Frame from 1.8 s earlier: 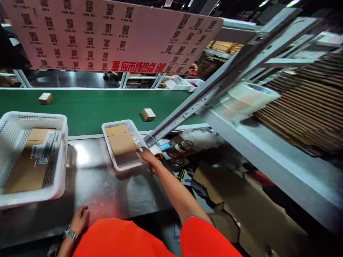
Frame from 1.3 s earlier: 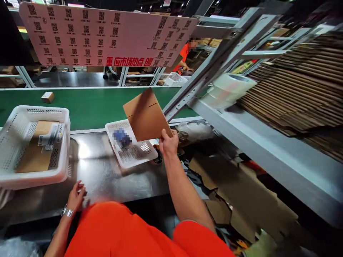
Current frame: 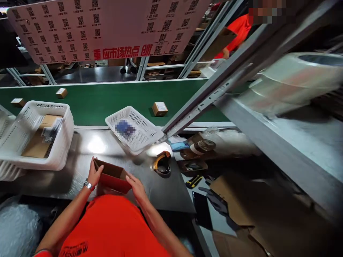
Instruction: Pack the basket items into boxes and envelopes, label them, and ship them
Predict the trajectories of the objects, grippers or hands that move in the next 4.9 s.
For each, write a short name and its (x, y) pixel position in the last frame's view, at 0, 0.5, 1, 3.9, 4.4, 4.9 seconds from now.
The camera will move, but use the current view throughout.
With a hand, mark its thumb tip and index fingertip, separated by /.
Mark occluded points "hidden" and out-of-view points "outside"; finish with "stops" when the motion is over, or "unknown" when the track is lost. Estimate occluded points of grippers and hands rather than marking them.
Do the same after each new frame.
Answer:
yellow-orange tape dispenser: (162, 163) (162, 163) (162, 163) (126, 178) (136, 177) (145, 174)
left hand: (102, 166)/(96, 157) (106, 170)/(103, 159) (110, 177)/(103, 171) (108, 163)/(106, 170) (107, 163)/(105, 170) (100, 175)/(104, 174)
right hand: (125, 176)/(120, 172) (118, 173)/(121, 167) (118, 170)/(120, 169) (131, 187)/(130, 179) (135, 181)/(135, 171) (126, 181)/(123, 174)

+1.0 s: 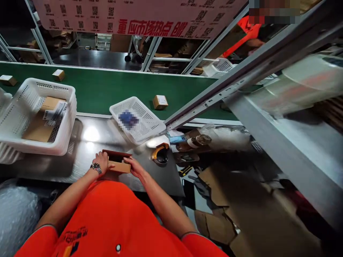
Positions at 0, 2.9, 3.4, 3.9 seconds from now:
yellow-orange tape dispenser: (160, 153) (133, 165) (138, 165) (148, 163)
left hand: (113, 164)/(106, 158) (112, 151)/(109, 157) (111, 151)/(109, 157) (105, 162)/(106, 161)
right hand: (123, 158)/(123, 157) (138, 174)/(135, 166) (137, 168)/(137, 160) (129, 168)/(126, 162)

